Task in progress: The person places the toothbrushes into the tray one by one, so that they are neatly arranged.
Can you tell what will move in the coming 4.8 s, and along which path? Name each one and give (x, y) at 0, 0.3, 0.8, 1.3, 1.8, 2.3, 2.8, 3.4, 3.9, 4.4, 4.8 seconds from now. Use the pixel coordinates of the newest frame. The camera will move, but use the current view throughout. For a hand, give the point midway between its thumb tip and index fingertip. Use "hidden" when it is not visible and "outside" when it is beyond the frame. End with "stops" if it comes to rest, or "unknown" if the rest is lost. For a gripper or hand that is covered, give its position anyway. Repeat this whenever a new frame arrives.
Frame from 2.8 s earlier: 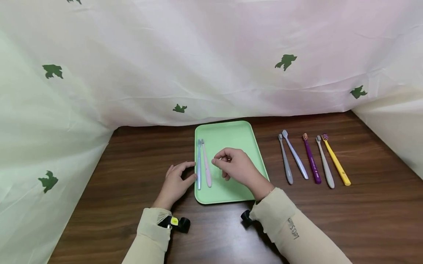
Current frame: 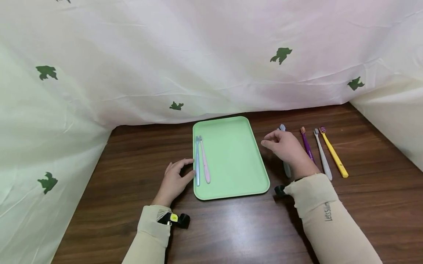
dark gray toothbrush: (287, 167) (287, 167) (287, 167) (287, 167) (285, 156) (282, 154) (278, 155) (275, 154) (270, 153) (258, 155) (252, 156)
right hand: (267, 141) (269, 141) (278, 142) (283, 145) (286, 149) (284, 151) (281, 151) (276, 150) (271, 149) (259, 151) (254, 152)

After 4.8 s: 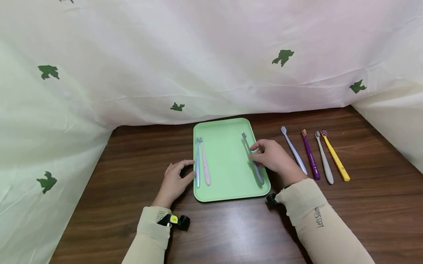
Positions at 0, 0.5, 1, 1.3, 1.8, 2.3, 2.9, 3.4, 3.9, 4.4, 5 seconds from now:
dark gray toothbrush: (252, 158) (246, 157) (234, 162) (227, 162) (220, 163) (215, 162) stops
right hand: (254, 154) (248, 154) (236, 159) (227, 160) (220, 159) (215, 159) (213, 158) (213, 159) (219, 165) (228, 166) (243, 162)

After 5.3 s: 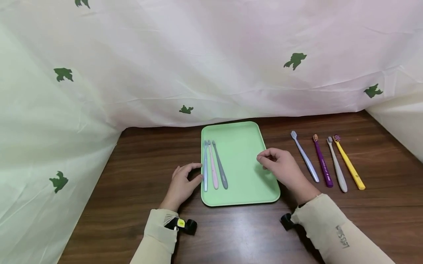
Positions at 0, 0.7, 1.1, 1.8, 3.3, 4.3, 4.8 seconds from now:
light blue toothbrush: (305, 156) (305, 156) (305, 156) (305, 156) (291, 154) (290, 161) (289, 161)
right hand: (262, 160) (270, 156) (276, 153) (292, 141) (289, 145) (290, 159) (290, 158)

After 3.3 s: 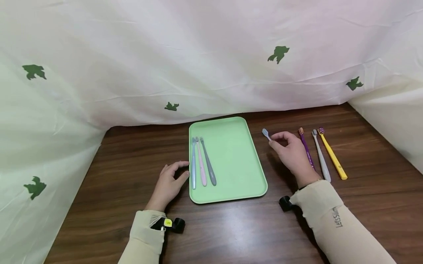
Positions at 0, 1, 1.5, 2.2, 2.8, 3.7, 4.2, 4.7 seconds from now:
light blue toothbrush: (278, 148) (276, 155) (276, 156) (273, 156) (264, 158) (249, 160) (237, 162) (237, 164)
right hand: (276, 140) (277, 153) (277, 153) (275, 152) (265, 154) (251, 157) (237, 160) (238, 160)

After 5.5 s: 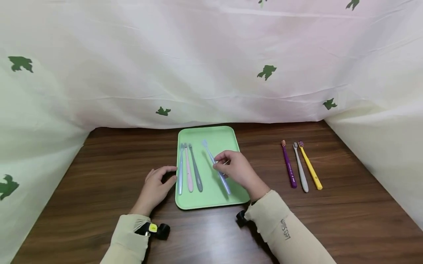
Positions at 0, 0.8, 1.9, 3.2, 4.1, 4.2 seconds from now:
light blue toothbrush: (216, 167) (207, 162) (203, 166) stops
right hand: (216, 166) (208, 159) (204, 163) (225, 158) (241, 155) (243, 155)

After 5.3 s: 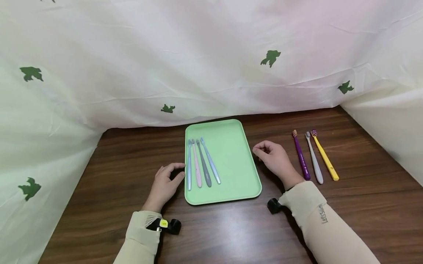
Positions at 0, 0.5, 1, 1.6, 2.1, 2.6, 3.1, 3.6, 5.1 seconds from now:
purple toothbrush: (301, 155) (301, 155) (301, 155) (301, 155) (301, 155) (301, 155) (301, 155) hidden (290, 154)
right hand: (257, 150) (261, 146) (273, 138) (281, 136) (285, 134) (287, 135) (287, 136) (285, 134) (293, 151)

